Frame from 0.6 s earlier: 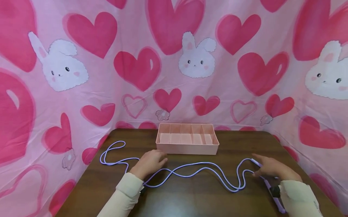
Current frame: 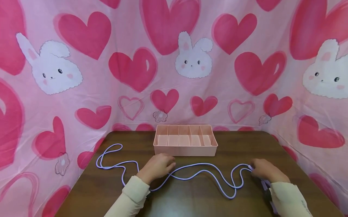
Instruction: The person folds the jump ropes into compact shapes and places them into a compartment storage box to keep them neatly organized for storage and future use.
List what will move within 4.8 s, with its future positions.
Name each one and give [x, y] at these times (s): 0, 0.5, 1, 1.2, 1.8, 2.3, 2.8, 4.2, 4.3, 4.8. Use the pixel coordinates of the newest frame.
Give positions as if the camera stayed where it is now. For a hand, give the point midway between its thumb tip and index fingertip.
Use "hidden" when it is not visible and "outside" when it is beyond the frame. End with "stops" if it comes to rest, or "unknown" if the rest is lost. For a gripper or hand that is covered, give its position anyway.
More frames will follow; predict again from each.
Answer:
lavender jump rope: [202, 171] [229, 169] [219, 165] [206, 162] [193, 152] [190, 151] [191, 154] [189, 158] [188, 157] [186, 153]
left hand: [174, 167] [186, 170] [199, 173] [201, 173] [186, 160] [190, 160] [186, 156] [188, 154] [187, 154] [183, 152]
right hand: [254, 173] [238, 159] [219, 145] [209, 144] [201, 141] [197, 142] [190, 143] [189, 147] [188, 148] [195, 137]

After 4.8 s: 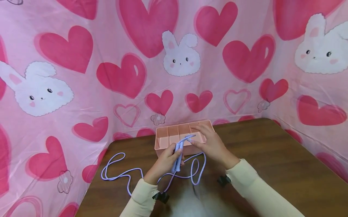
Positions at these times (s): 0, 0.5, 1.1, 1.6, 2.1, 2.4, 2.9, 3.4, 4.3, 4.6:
lavender jump rope: [179, 154] [179, 155] [178, 150] [171, 145] [172, 145] [177, 147] [183, 153] [186, 161] [185, 155] [181, 150]
left hand: [182, 152] [185, 159] [180, 159] [176, 150] [177, 149] [181, 152] [188, 157] [192, 161] [183, 155] [179, 151]
right hand: [191, 136] [194, 137] [206, 135] [214, 133] [203, 146] [197, 155] [187, 157] [182, 158] [188, 150] [191, 151]

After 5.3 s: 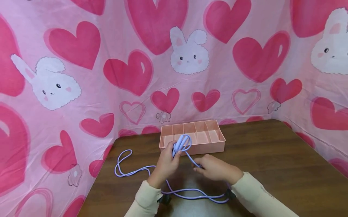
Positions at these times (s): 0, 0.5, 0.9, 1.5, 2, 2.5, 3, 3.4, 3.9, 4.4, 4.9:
lavender jump rope: [181, 145] [188, 151] [195, 167] [196, 169] [189, 158] [185, 150] [180, 144] [180, 141] [188, 148] [194, 155] [192, 158]
left hand: [180, 149] [186, 154] [194, 171] [194, 177] [192, 166] [184, 151] [181, 147] [180, 144] [190, 154] [196, 158] [195, 163]
right hand: [196, 172] [193, 164] [192, 161] [191, 157] [191, 154] [190, 158] [196, 168] [191, 158] [195, 154] [194, 149] [195, 154]

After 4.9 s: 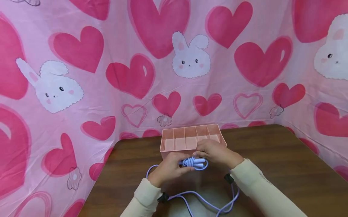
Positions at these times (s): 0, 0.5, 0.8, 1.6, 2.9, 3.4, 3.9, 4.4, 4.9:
lavender jump rope: [193, 162] [190, 160] [185, 154] [177, 145] [186, 158] [178, 151] [179, 147] [174, 144] [179, 150]
left hand: [195, 168] [191, 165] [184, 156] [177, 148] [186, 162] [178, 153] [177, 147] [174, 144] [180, 151]
right hand: [195, 159] [191, 155] [188, 154] [187, 177] [190, 153] [188, 153] [186, 167] [185, 173] [185, 158]

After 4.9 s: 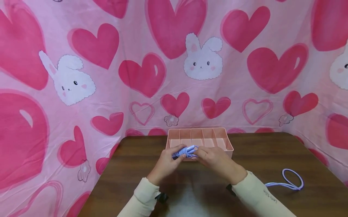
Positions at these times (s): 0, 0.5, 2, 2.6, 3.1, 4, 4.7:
lavender jump rope: [186, 151] [188, 158] [182, 145] [182, 146] [188, 158] [189, 156] [183, 145]
left hand: [188, 152] [190, 160] [181, 149] [181, 149] [189, 160] [187, 157] [181, 147]
right hand: [193, 160] [194, 159] [194, 162] [195, 167] [194, 157] [194, 150] [190, 157]

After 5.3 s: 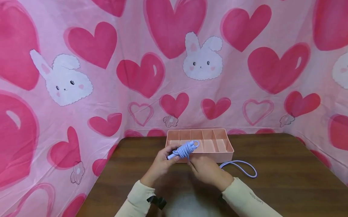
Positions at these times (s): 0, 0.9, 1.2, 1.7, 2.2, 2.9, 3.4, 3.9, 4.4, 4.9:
lavender jump rope: [185, 149] [184, 148] [185, 148] [186, 146] [185, 143] [182, 160] [197, 168] [199, 171] [196, 160] [185, 144]
left hand: [182, 153] [179, 158] [179, 159] [180, 156] [178, 152] [188, 162] [192, 171] [191, 174] [189, 166] [178, 152]
right hand: [189, 164] [190, 165] [191, 165] [189, 165] [187, 178] [190, 164] [193, 162] [195, 162] [191, 164] [191, 172]

